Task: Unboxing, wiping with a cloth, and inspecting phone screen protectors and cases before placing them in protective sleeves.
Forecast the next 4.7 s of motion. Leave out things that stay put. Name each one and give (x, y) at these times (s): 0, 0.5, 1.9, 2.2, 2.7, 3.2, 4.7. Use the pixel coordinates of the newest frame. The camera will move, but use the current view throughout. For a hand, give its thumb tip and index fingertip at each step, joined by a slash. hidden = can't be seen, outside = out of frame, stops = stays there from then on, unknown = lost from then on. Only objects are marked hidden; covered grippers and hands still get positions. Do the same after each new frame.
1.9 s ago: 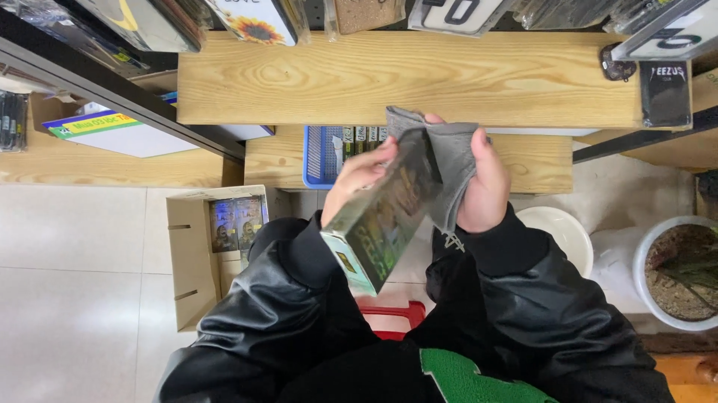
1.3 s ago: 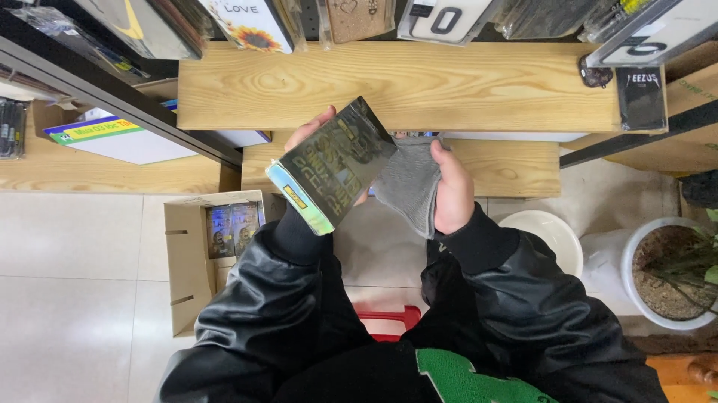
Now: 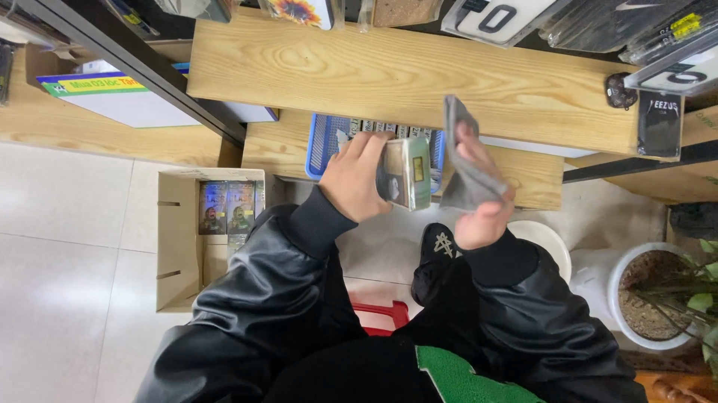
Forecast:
holographic screen protector box: (404, 172) (383, 137) (366, 139) (372, 138) (385, 154) (418, 174) (372, 165)
grey cleaning cloth: (463, 162) (402, 188) (569, 92) (543, 109) (553, 109) stops
left hand: (384, 203)/(390, 138) (388, 190)/(369, 127) (384, 185)/(360, 134) (391, 185)/(367, 120) (359, 177)/(386, 136) (400, 203)/(408, 161) (377, 185)/(410, 135)
right hand: (499, 211)/(458, 148) (428, 251)/(389, 199) (603, 98)/(574, 82) (569, 122)/(585, 130) (463, 163)/(479, 207) (434, 175)/(452, 144) (422, 183)/(426, 152)

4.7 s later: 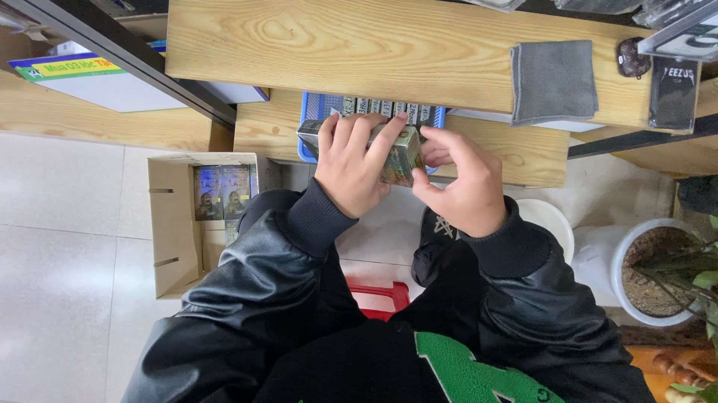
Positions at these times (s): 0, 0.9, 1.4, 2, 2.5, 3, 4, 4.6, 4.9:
holographic screen protector box: (365, 148) (419, 169) (412, 151) (406, 175) (392, 178) (400, 156) (438, 110) (496, 81) (434, 59)
stack of sleeved screen protectors: hidden hidden hidden (412, 182) (407, 170) (401, 159) hidden hidden hidden
left hand: (372, 169)/(403, 114) (417, 200)/(423, 158) (413, 185)/(386, 111) (414, 205)/(387, 163) (408, 211)/(333, 198) (416, 170)/(375, 144) (378, 129)/(358, 109) (449, 105)/(448, 68) (385, 67)/(363, 40)
right hand: (417, 166)/(421, 132) (466, 133)/(462, 115) (428, 204)/(425, 175) (425, 220)/(436, 198) (423, 245)/(432, 234) (410, 184)/(424, 164) (496, 148)/(556, 110) (498, 85)/(472, 105) (493, 71)/(456, 73)

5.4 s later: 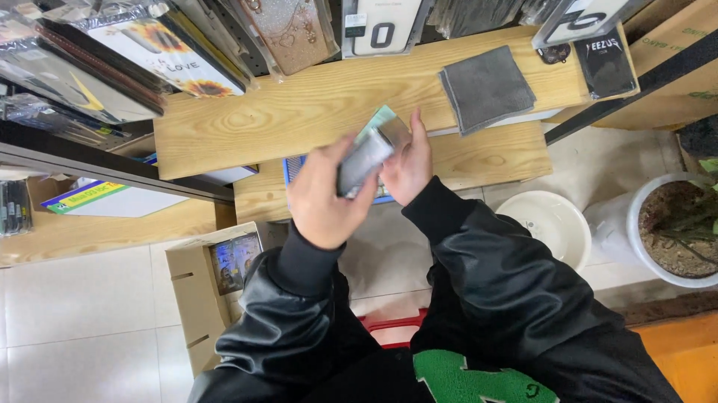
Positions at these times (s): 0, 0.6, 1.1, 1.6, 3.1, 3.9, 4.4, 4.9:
holographic screen protector box: (371, 151) (297, 131) (255, 127) (260, 130) (267, 129) stops
stack of sleeved screen protectors: hidden (380, 134) (393, 108) (421, 84) (370, 172) (347, 161) (346, 161) (363, 92)
left hand: (375, 165)/(353, 140) (270, 125)/(228, 112) (222, 126)/(206, 127) (217, 151)/(218, 158) (376, 184)/(380, 161) (356, 168)/(342, 148) (354, 166)/(344, 144) (355, 94)/(343, 77)
right hand: (412, 110)/(377, 114) (381, 123)/(378, 122) (424, 103)/(432, 87) (458, 94)/(466, 79) (393, 139)/(389, 110) (358, 190)/(354, 172) (349, 196)/(352, 177) (353, 117)/(363, 102)

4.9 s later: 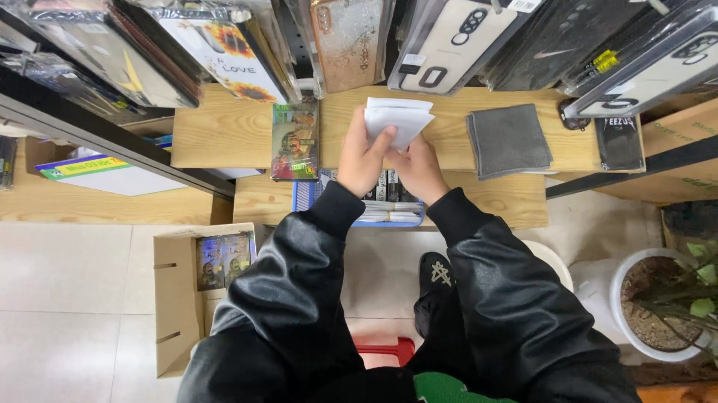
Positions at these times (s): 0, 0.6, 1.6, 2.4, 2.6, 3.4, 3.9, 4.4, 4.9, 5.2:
stack of sleeved screen protectors: (397, 123) (390, 131) (397, 156) (382, 147) (383, 141) (383, 138) (380, 141) (372, 145) (366, 149) (363, 136)
white protective sleeve: hidden hidden hidden hidden hidden hidden hidden hidden (387, 130) (382, 171)
left hand: (392, 125)/(383, 106) (381, 132)/(374, 105) (379, 147)/(377, 142) (378, 149)/(371, 137) (378, 153)/(365, 133) (377, 155)/(367, 126) (383, 159)/(371, 126) (385, 159)/(373, 125) (388, 160)/(371, 121) (368, 163)/(342, 136)
right hand: (382, 144)/(393, 131) (389, 140)/(405, 124) (397, 152)/(402, 141) (402, 150)/(402, 145) (404, 144)/(408, 134) (385, 154)/(406, 130) (390, 153)/(412, 125) (402, 150)/(412, 140) (400, 144)/(409, 132) (393, 193)/(394, 176)

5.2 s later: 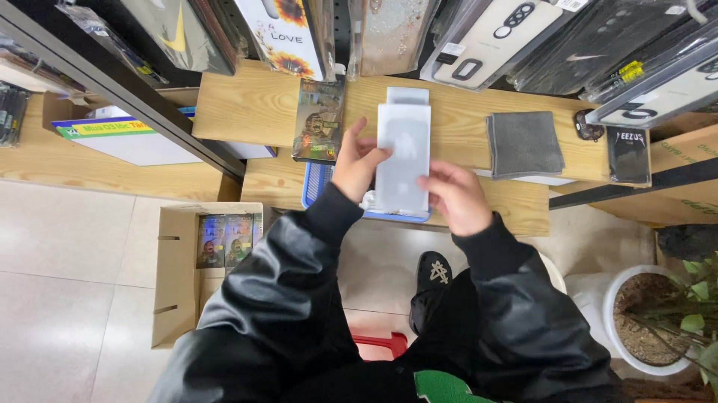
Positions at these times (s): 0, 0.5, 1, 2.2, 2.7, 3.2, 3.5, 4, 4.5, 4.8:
white protective sleeve: (403, 159) (382, 207) (399, 210) (418, 276) (404, 245) (402, 237) (390, 230) (391, 232) (360, 204) (377, 217)
black screen protector with gorilla print: hidden hidden (406, 166) (480, 187) (416, 219) (405, 228) (392, 225) (396, 229) (367, 200) (381, 215)
left hand: (390, 150)/(365, 122) (372, 179)/(414, 163) (396, 204)/(428, 183) (413, 257)/(459, 278) (391, 192)/(446, 224) (381, 182)/(434, 208) (368, 176)/(422, 192) (373, 188)/(407, 187) (334, 159)/(386, 162) (350, 169)/(398, 173)
right hand: (413, 181)/(414, 165) (384, 248)/(392, 268) (394, 244)/(402, 237) (544, 158)/(507, 129) (459, 173)/(431, 153) (441, 177)/(414, 165) (431, 208)/(421, 165) (418, 231)/(400, 179) (380, 306)/(349, 259) (390, 283)/(359, 240)

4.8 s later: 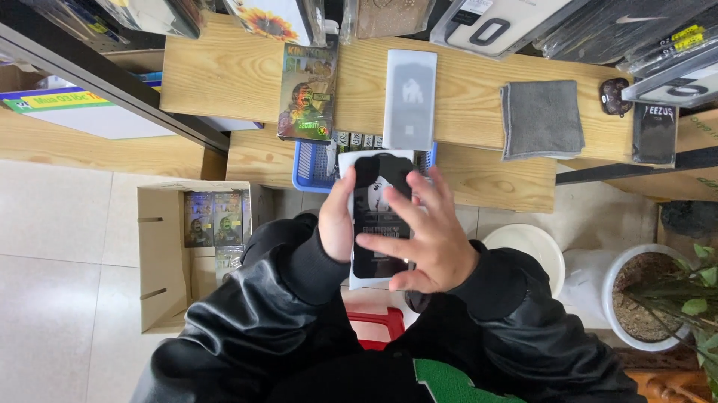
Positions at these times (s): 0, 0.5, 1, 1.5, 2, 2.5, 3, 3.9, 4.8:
white protective sleeve: (377, 218) (385, 234) (371, 212) (389, 237) (358, 202) (362, 209) (376, 226) (383, 240) (379, 226)
black screen protector with gorilla print: (381, 216) (398, 234) (377, 203) (401, 235) (367, 200) (368, 205) (386, 226) (400, 243) (387, 221)
left hand: (345, 161)/(402, 165) (376, 186)/(419, 181) (335, 153)/(401, 161) (380, 186)/(423, 190) (324, 149)/(390, 157) (329, 153)/(393, 159) (352, 163)/(409, 167) (383, 190)/(419, 189) (360, 173)/(406, 175)
right hand: (392, 296)/(356, 245) (432, 235)/(422, 166) (373, 315)/(341, 266) (433, 225)/(419, 162) (367, 320)/(336, 275) (372, 319)/(338, 280) (378, 293)/(349, 255) (405, 243)/(395, 180) (409, 225)/(414, 154)

